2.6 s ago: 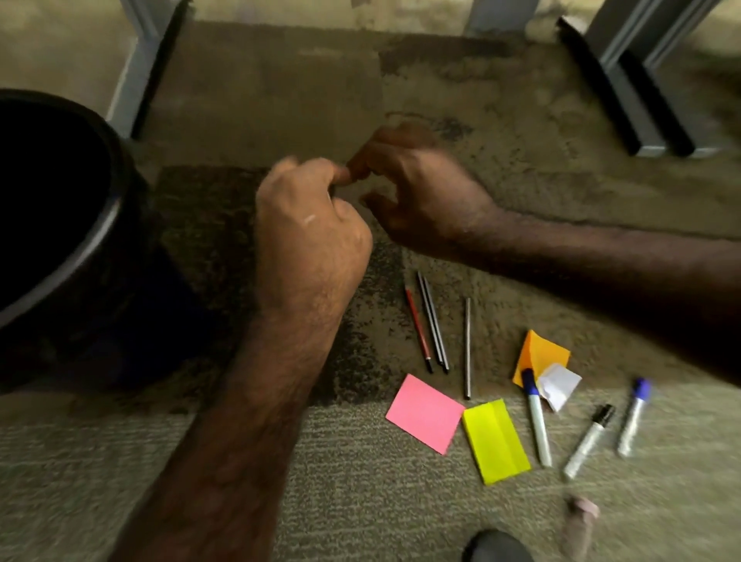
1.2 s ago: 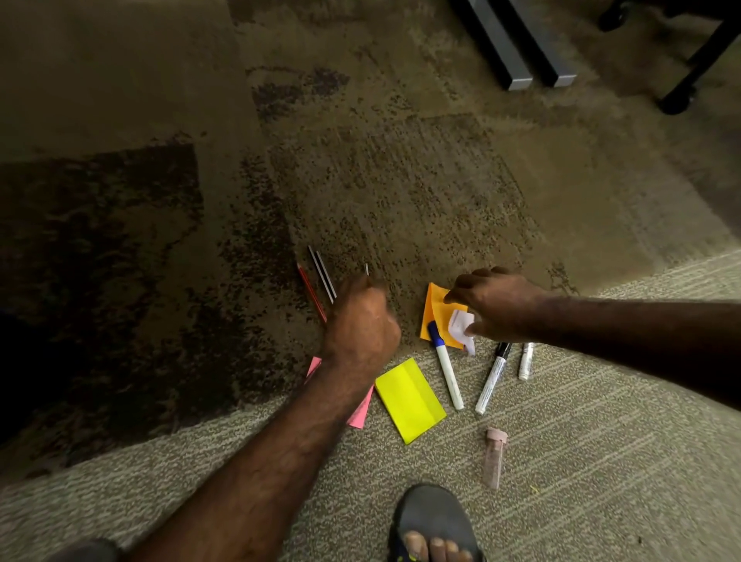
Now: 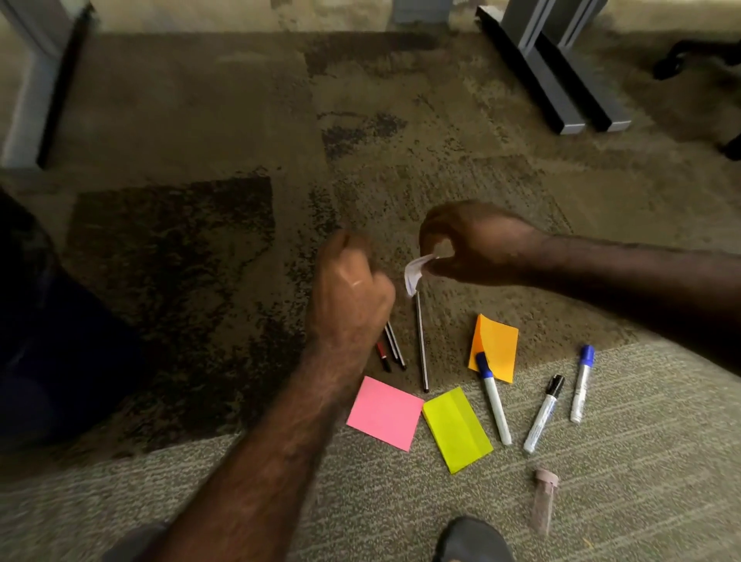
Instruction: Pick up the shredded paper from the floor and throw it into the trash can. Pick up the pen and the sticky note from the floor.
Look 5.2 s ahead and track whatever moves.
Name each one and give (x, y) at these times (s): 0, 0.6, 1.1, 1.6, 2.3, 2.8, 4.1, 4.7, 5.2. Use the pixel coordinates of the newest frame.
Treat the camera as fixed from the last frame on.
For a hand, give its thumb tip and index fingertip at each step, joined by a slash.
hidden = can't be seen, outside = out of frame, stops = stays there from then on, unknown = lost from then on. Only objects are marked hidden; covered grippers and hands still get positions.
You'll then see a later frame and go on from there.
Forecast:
white paper scrap: (417, 272) (3, 156) outside hidden hidden hidden hidden hidden hidden
red pencil: (381, 350) (381, 350) (381, 350) (381, 350) (381, 350) (367, 326) (328, 337) (327, 338) (336, 332)
pair of silver striped pencils: (393, 342) (393, 342) (393, 342) (393, 342) (393, 342) (393, 342) (393, 342) (378, 318) (344, 322)
left hand: (367, 278)/(368, 246) (40, 202)/(41, 130) outside outside (292, 258)/(296, 240) (334, 322)/(337, 314) (328, 308)/(343, 310) (329, 311)/(342, 312) (327, 294)/(350, 309)
right hand: (423, 264)/(421, 252) (160, 148)/(183, 135) outside outside (337, 280)/(353, 277) (359, 319)/(385, 319) (373, 317)/(397, 320) (374, 319)/(392, 323) (335, 322)/(357, 328)

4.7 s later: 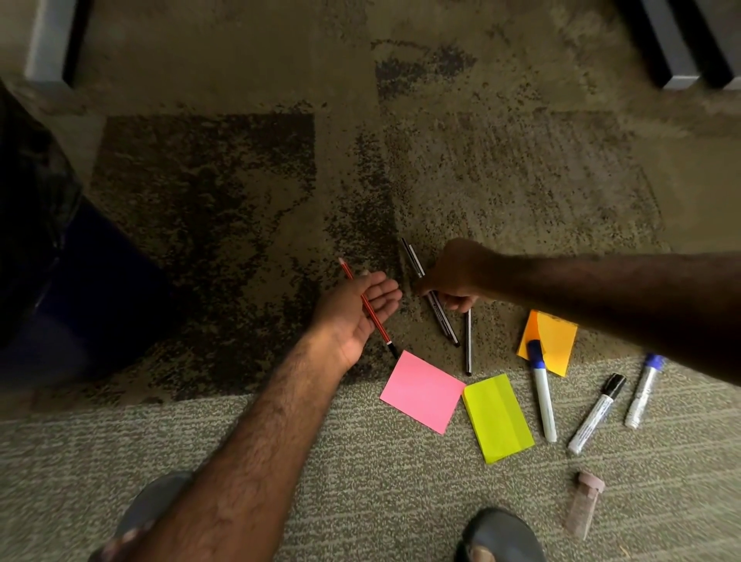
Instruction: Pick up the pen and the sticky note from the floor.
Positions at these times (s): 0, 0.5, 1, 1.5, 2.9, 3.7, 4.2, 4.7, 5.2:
red pencil: (369, 307) (382, 303) (395, 309) (394, 309) (486, 343) (487, 350) (488, 349) (512, 363) (515, 365)
pair of silver striped pencils: (430, 292) (397, 295) (405, 306) (398, 302) (496, 339) (498, 348) (500, 348) (526, 362) (529, 366)
single silver striped pencil: (469, 328) (469, 328) (469, 328) (470, 321) (506, 335) (507, 345) (508, 345) (534, 359) (536, 366)
white marker with blue cap: (542, 392) (542, 392) (542, 392) (542, 392) (542, 392) (541, 390) (556, 369) (547, 358) (529, 352)
left hand: (373, 277)/(387, 279) (375, 258)/(399, 278) (399, 278)/(409, 282) (386, 276)/(401, 274) (506, 313)/(515, 308) (501, 322)/(517, 322) (501, 321)/(517, 322) (541, 328)/(561, 342) (541, 346)/(545, 344)
right hand: (421, 290)/(439, 298) (381, 291)/(404, 300) (430, 292)/(451, 298) (461, 316)/(477, 318) (526, 324)/(544, 342) (539, 403)/(565, 391) (558, 381)/(569, 369) (546, 370)/(557, 361) (567, 374)/(580, 372)

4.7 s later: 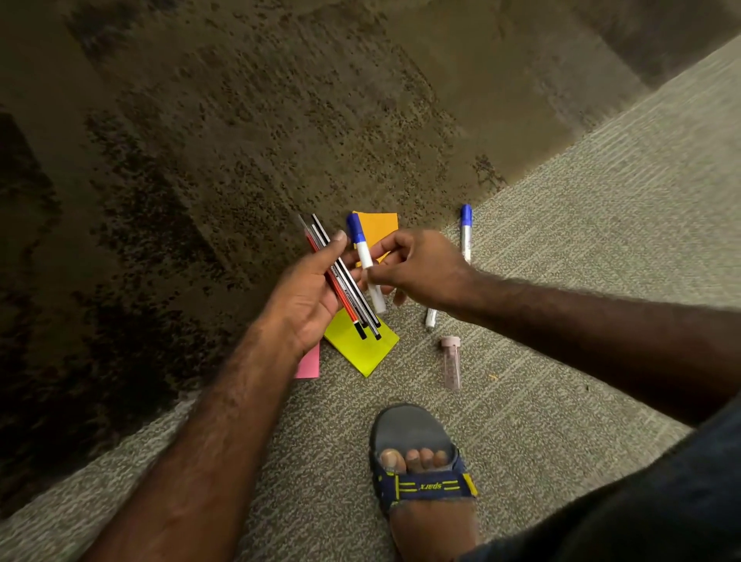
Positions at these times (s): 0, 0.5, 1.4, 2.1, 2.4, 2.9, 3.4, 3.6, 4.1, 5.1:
red pencil: (335, 284) (343, 284) (348, 288) (349, 290) (349, 289) (356, 298) (365, 298) (375, 315) (372, 322) (367, 315)
pair of silver striped pencils: (340, 278) (349, 279) (358, 284) (358, 289) (357, 287) (365, 297) (387, 324) (386, 320) (379, 318) (373, 309)
single silver striped pencil: (346, 271) (356, 276) (365, 281) (365, 288) (364, 288) (372, 299) (396, 326) (395, 323) (387, 319) (381, 312)
white marker with blue cap: (367, 263) (359, 264) (366, 269) (363, 272) (363, 270) (372, 279) (372, 264) (363, 252) (379, 286) (371, 279)
white marker with black cap: (432, 316) (432, 316) (423, 268) (374, 268) (376, 266) (384, 278) (377, 248) (412, 317) (390, 282) (380, 274)
small clear tube with pink cap: (452, 363) (452, 363) (452, 363) (452, 363) (452, 363) (445, 356) (382, 309) (368, 298) (356, 293) (347, 287)
white marker with blue cap: (465, 235) (465, 235) (465, 235) (465, 235) (465, 235) (465, 235) (465, 235) (465, 235) (465, 235) (421, 239)
left hand: (348, 239)/(371, 243) (360, 255)/(363, 251) (367, 256)/(371, 252) (379, 262)/(377, 256) (379, 262)/(377, 254) (378, 258)/(383, 260) (328, 236)/(387, 257) (320, 246)/(395, 266) (347, 243)/(383, 255) (342, 239)/(374, 250)
right hand: (362, 275)/(372, 262) (384, 269)/(394, 262) (423, 279)/(435, 256) (394, 268)/(413, 267) (428, 312)/(452, 301) (436, 340)/(448, 325) (370, 285)/(387, 273) (353, 279)/(370, 268) (390, 250)/(404, 243) (422, 252)/(428, 227)

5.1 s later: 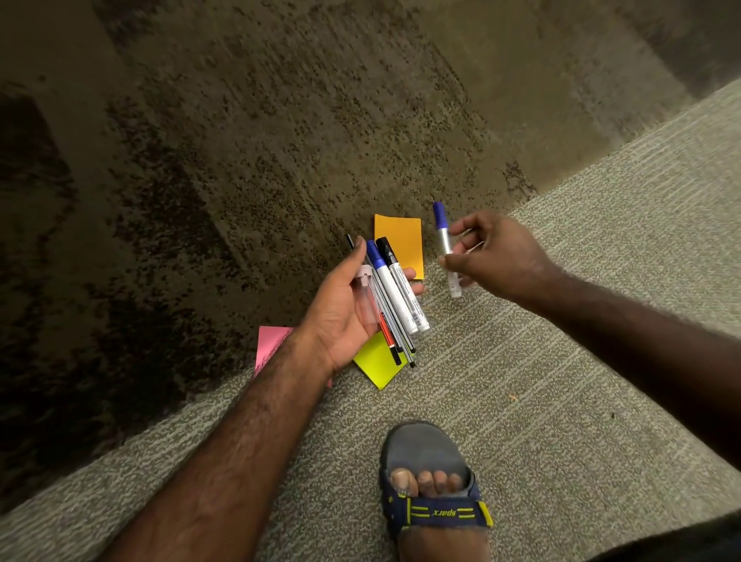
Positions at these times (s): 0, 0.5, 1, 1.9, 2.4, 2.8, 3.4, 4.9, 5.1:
red pencil: (384, 326) (365, 333) (295, 323) (240, 331) (238, 325) (246, 315) (309, 329) (299, 323) (304, 323)
pair of silver striped pencils: (391, 320) (383, 348) (318, 337) (264, 339) (264, 334) (268, 322) (329, 340) (319, 333) (324, 334)
single silver striped pencil: (401, 324) (390, 344) (325, 331) (269, 331) (269, 324) (274, 314) (336, 334) (324, 326) (329, 326)
white marker with blue cap: (391, 287) (370, 290) (291, 279) (227, 285) (225, 277) (235, 270) (277, 247) (263, 246) (268, 245)
white marker with black cap: (403, 284) (371, 268) (302, 271) (238, 277) (235, 269) (243, 261) (285, 238) (271, 236) (278, 236)
small clear tube with pink cap: (366, 294) (345, 301) (267, 299) (202, 308) (200, 300) (209, 292) (269, 280) (254, 273) (259, 272)
white marker with blue cap: (447, 249) (347, 298) (247, 299) (148, 314) (152, 305) (175, 293) (268, 314) (255, 303) (264, 304)
pink sticky note pad: (272, 344) (272, 344) (272, 344) (272, 344) (278, 354) (306, 293) (316, 273) (304, 271) (309, 272)
left hand: (364, 245)/(396, 257) (352, 249)/(385, 256) (277, 253)/(296, 251) (203, 256)/(232, 257) (200, 248)/(230, 249) (209, 240)/(235, 240) (310, 263)/(320, 251) (299, 266)/(294, 250) (303, 264)/(298, 245)
right hand: (446, 262)/(455, 236) (368, 291)/(379, 263) (359, 312)/(364, 301) (300, 359)/(298, 314) (305, 336)/(312, 328) (332, 283)/(339, 279) (338, 263)/(345, 258) (409, 209)/(403, 191) (394, 204)/(390, 187)

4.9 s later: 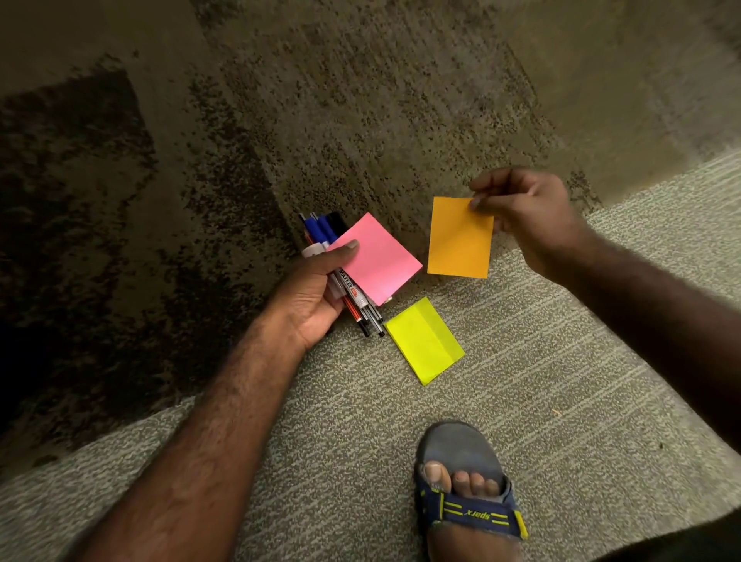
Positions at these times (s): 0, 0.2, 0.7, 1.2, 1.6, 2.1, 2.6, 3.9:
red pencil: (353, 309) (357, 310) (367, 321) (360, 319) (359, 316) (360, 317) (364, 320) (358, 315)
pair of silver striped pencils: (372, 322) (376, 323) (385, 330) (375, 323) stops
single silver striped pencil: (377, 315) (382, 316) (391, 326) (381, 317) stops
white marker with black cap: (337, 221) (342, 222) (354, 225) (338, 219) (337, 218) (337, 217) (342, 221) (335, 215)
white marker with blue cap: (345, 282) (350, 284) (332, 235) (317, 228) (315, 226) (315, 227) (319, 230) (313, 227)
pink sticky note pad: (375, 258) (378, 259) (358, 257) (339, 244) (337, 242) (336, 242) (339, 244) (330, 240)
orange sticky note pad: (461, 236) (454, 237) (396, 271) (375, 266) (375, 264) (376, 265) (379, 267) (338, 266)
yellow sticky note pad: (425, 340) (425, 340) (425, 340) (425, 340) (425, 340) (431, 351) (460, 322) (373, 262)
left hand: (361, 254)/(355, 238) (365, 252)/(359, 233) (380, 261)/(379, 242) (365, 258)/(364, 239) (364, 253)/(363, 233) (361, 256)/(357, 240) (363, 258)/(364, 240) (360, 246)/(364, 230)
right hand: (478, 208)/(473, 190) (465, 201)/(463, 184) (407, 235)/(414, 224) (428, 231)/(434, 249) (411, 335)/(410, 292) (417, 334)/(430, 312) (448, 290)/(450, 273) (407, 246)/(407, 227)

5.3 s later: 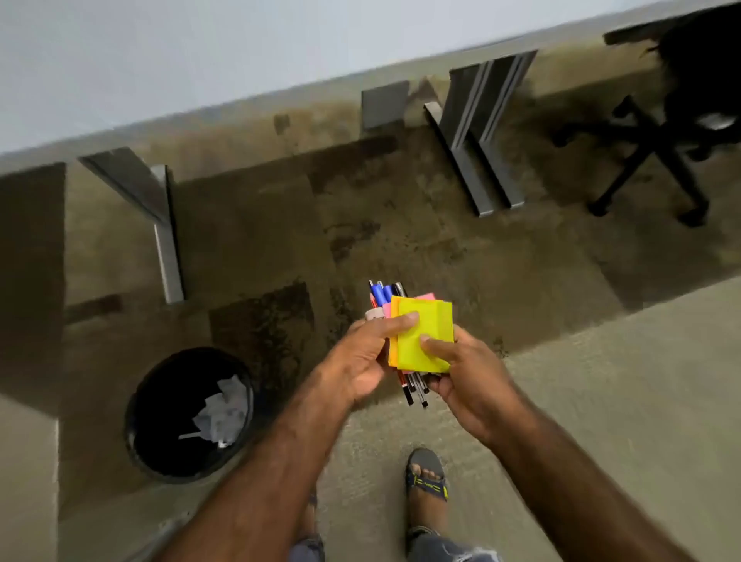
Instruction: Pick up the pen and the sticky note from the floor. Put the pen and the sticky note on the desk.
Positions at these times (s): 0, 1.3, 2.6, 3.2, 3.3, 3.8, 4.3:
red pencil: (402, 378) (315, 57) outside outside outside outside outside
pair of silver striped pencils: (417, 390) outside outside outside stops
single silver striped pencil: (424, 385) outside outside outside stops
white marker with blue cap: (388, 293) outside outside outside stops
white marker with black cap: (398, 290) outside outside outside stops
small clear tube with pink cap: (375, 315) outside outside outside outside outside outside
white marker with blue cap: (379, 295) outside outside stops
pink sticky note pad: (424, 298) outside outside outside stops
orange sticky note pad: (394, 334) outside outside outside stops
yellow sticky note pad: (424, 335) outside outside outside outside outside outside
left hand: (416, 323)/(419, 313) outside outside outside outside outside outside
right hand: (421, 343)/(413, 323) outside outside outside outside outside outside

